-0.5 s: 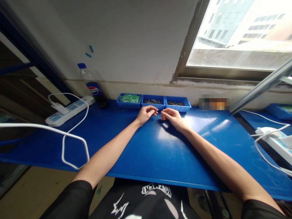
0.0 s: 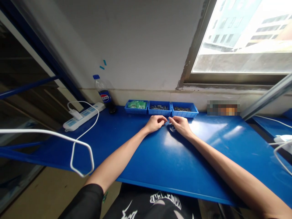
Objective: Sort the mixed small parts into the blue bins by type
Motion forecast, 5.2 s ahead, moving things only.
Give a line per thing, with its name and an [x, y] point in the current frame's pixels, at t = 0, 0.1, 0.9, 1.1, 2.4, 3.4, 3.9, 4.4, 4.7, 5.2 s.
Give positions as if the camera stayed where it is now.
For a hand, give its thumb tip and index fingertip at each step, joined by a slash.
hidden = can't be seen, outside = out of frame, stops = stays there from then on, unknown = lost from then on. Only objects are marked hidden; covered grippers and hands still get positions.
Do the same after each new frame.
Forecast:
small metal sleeve: [172, 128] [172, 128] [169, 121] [168, 122] hidden hidden hidden hidden hidden hidden
left hand: [164, 121]/[167, 122] [163, 120]/[167, 121] [160, 116]/[163, 116] [162, 118]/[164, 118] [157, 117]/[160, 112] [163, 122]/[162, 121] [168, 126]/[165, 124] [168, 126]/[167, 124] [169, 125]/[169, 119] [169, 125]/[170, 118]
right hand: [169, 118]/[170, 124] [168, 119]/[170, 125] [167, 121]/[169, 126] [167, 121]/[169, 126] [170, 119]/[171, 108] [171, 119]/[173, 116] [171, 119]/[172, 117] [172, 119]/[174, 118] stops

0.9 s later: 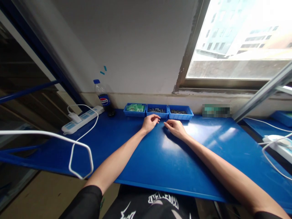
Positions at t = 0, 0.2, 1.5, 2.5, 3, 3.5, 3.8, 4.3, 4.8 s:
left hand: [158, 119]/[160, 119] [159, 121]/[162, 120] [155, 120]/[158, 115] [161, 125]/[160, 124] [165, 128]/[163, 127] [166, 128]/[164, 126] [166, 128]/[166, 122] [166, 127]/[167, 121] [157, 121]/[155, 122]
right hand: [164, 124]/[166, 128] [164, 123]/[167, 128] [167, 122]/[168, 111] [168, 121]/[169, 119] [168, 121]/[169, 119] [169, 122]/[171, 121] [169, 122]/[170, 122] [169, 122]/[170, 122] [168, 120]/[174, 120]

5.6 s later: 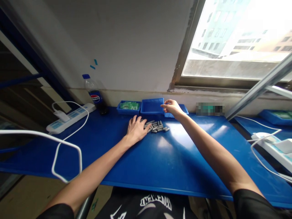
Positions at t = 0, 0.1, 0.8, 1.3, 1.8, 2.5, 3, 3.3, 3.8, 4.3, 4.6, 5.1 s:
blue plastic bin: [180, 111] [180, 111] [180, 111] [173, 111] [177, 111] [145, 111] [143, 110] [143, 111] [144, 114] [151, 114] [153, 113] [162, 108]
left hand: [150, 124]/[147, 121] [149, 126]/[146, 119] [159, 125]/[159, 120] [157, 125]/[158, 121] [157, 127]/[158, 128] [148, 113]/[146, 107] [145, 113]/[144, 107] [145, 114]/[143, 108] [148, 116]/[145, 111] [155, 119]/[148, 104] [157, 117]/[149, 101] [166, 117]/[155, 99]
right hand: [159, 107]/[164, 104] [162, 107]/[164, 104] [169, 124]/[168, 124] [173, 119]/[172, 112] [177, 114]/[180, 115] [168, 120]/[168, 116] [157, 125]/[158, 117] [158, 124]/[158, 118] [159, 124]/[158, 118] [160, 122]/[157, 119] [160, 123]/[157, 118] [160, 124]/[161, 120]

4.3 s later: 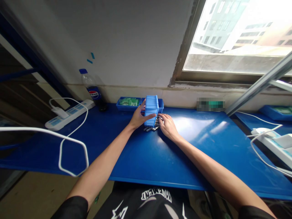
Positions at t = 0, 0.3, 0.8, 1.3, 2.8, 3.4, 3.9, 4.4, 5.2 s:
blue plastic bin: [151, 110] [153, 109] [162, 104] [175, 98] [176, 107] stops
blue plastic bin: [129, 104] [129, 104] [129, 104] [129, 104] [129, 104] [121, 102] [130, 106] [153, 109] [157, 111]
heap of green plastic packets: [129, 102] [129, 102] [129, 102] [129, 102] [129, 102] [122, 99] [130, 103] [144, 113] [160, 125]
left hand: [156, 115]/[148, 100] [158, 113]/[149, 97] [167, 113]/[155, 94] [155, 106]/[156, 101] [136, 114]/[138, 115] [135, 116]/[135, 114] [141, 112]/[136, 99] [153, 123]/[150, 98] [157, 122]/[155, 100]
right hand: [160, 119]/[157, 115] [161, 119]/[157, 115] [161, 120]/[161, 116] [176, 108]/[174, 108] [146, 111]/[141, 108] [132, 105]/[133, 107] [145, 110]/[146, 103] [167, 105]/[155, 107] [172, 113]/[163, 115]

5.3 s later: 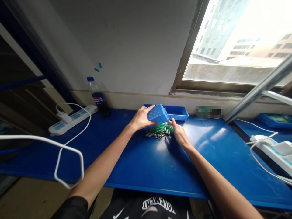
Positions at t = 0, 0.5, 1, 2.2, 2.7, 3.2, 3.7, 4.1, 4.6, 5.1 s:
blue plastic bin: [158, 114] [136, 112] [127, 102] [131, 110] stops
long dark screw: [159, 143] [159, 143] [159, 143] [159, 143] [159, 143] [171, 147] [162, 136] hidden hidden hidden
left hand: [158, 125]/[154, 105] [140, 109]/[131, 103] [130, 110]/[131, 111] [153, 123]/[154, 116] [167, 148]/[168, 136] [160, 131]/[160, 126] [155, 126]/[155, 122] [155, 127]/[156, 127] stops
right hand: [173, 119]/[166, 122] [152, 122]/[150, 117] [136, 110]/[136, 109] [174, 120]/[173, 123] [182, 120]/[179, 122] [175, 153]/[173, 146] [165, 138]/[165, 141] [160, 139]/[164, 141] [148, 150]/[158, 143] [151, 147]/[159, 142]

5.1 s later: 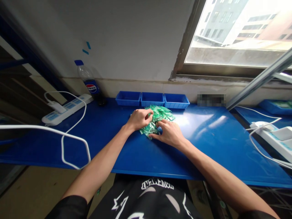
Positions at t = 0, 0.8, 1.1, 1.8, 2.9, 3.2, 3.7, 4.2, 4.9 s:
small green plastic packet: [151, 130] [159, 117] [154, 109] [129, 98] stops
left hand: [152, 116]/[153, 116] [159, 117]/[156, 115] [154, 110]/[150, 111] [147, 101]/[147, 105] [147, 108]/[147, 111] [148, 119]/[149, 115] [149, 112]/[154, 107] [153, 105]/[152, 105] [148, 105]/[146, 111]
right hand: [150, 135]/[158, 130] [161, 117]/[166, 118] [165, 113]/[166, 114] [195, 105]/[203, 97] unknown

